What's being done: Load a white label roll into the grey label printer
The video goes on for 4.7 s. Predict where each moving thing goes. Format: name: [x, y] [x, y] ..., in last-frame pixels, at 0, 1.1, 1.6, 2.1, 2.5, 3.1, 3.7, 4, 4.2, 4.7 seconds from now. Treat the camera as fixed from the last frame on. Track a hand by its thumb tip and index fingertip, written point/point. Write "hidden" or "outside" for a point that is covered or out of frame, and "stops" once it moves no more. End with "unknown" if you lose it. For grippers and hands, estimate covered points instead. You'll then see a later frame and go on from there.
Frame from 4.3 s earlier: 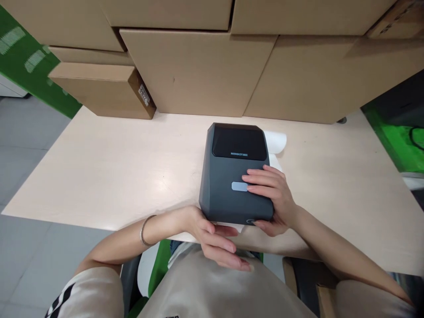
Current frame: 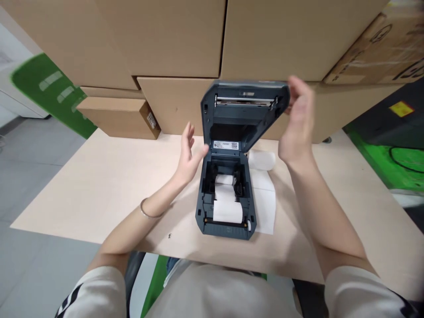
thick white label roll: [262, 161] [262, 161] [262, 161] [262, 161] [261, 161] [280, 178] [225, 173] [224, 174] [224, 172] [226, 176]
thin white paper roll: [225, 183] [227, 183] [282, 165] [283, 168] [275, 170] stops
left hand: [206, 148]/[192, 123] [207, 185]/[211, 159] [209, 182]/[212, 158] [205, 183]/[211, 159] stops
right hand: [306, 112]/[296, 83] [225, 178]/[227, 182] [284, 169]/[283, 163] [283, 170]/[279, 162] [265, 169]/[260, 148] [288, 192]/[273, 165] [233, 184]/[222, 163] [231, 183]/[223, 165] [228, 181]/[221, 165] [220, 195]/[216, 177]

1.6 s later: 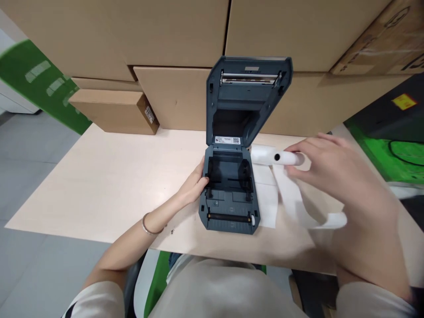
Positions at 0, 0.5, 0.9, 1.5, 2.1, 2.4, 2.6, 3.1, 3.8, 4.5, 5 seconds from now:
grey label printer: [231, 159] [231, 159] [231, 159] [231, 159] [231, 159] [231, 159] [231, 159] [231, 159] [231, 159] [230, 156] [235, 185]
thick white label roll: [262, 155] [262, 155] [264, 155] [286, 172] [229, 168] [227, 169] [226, 167] [228, 171] [228, 171] [228, 171] hidden
thin white paper roll: [290, 159] [286, 162] [280, 164] stops
left hand: [211, 177]/[213, 152] [207, 179]/[213, 154] [207, 179]/[212, 152] [207, 180]/[212, 153] [207, 179]/[211, 153] [207, 179]/[210, 154] [208, 180]/[210, 154] [207, 180]/[211, 155] [211, 178]/[210, 155] [198, 164]/[211, 154] [191, 160]/[212, 157]
right hand: [287, 163]/[286, 157] [284, 164]/[279, 157] [267, 164]/[262, 142] [292, 186]/[276, 159] [235, 179]/[225, 157] [233, 178]/[225, 159] [230, 176]/[222, 160] [223, 191]/[218, 172] [217, 249]/[216, 208] [302, 48]/[273, 50] [264, 225]/[251, 185]

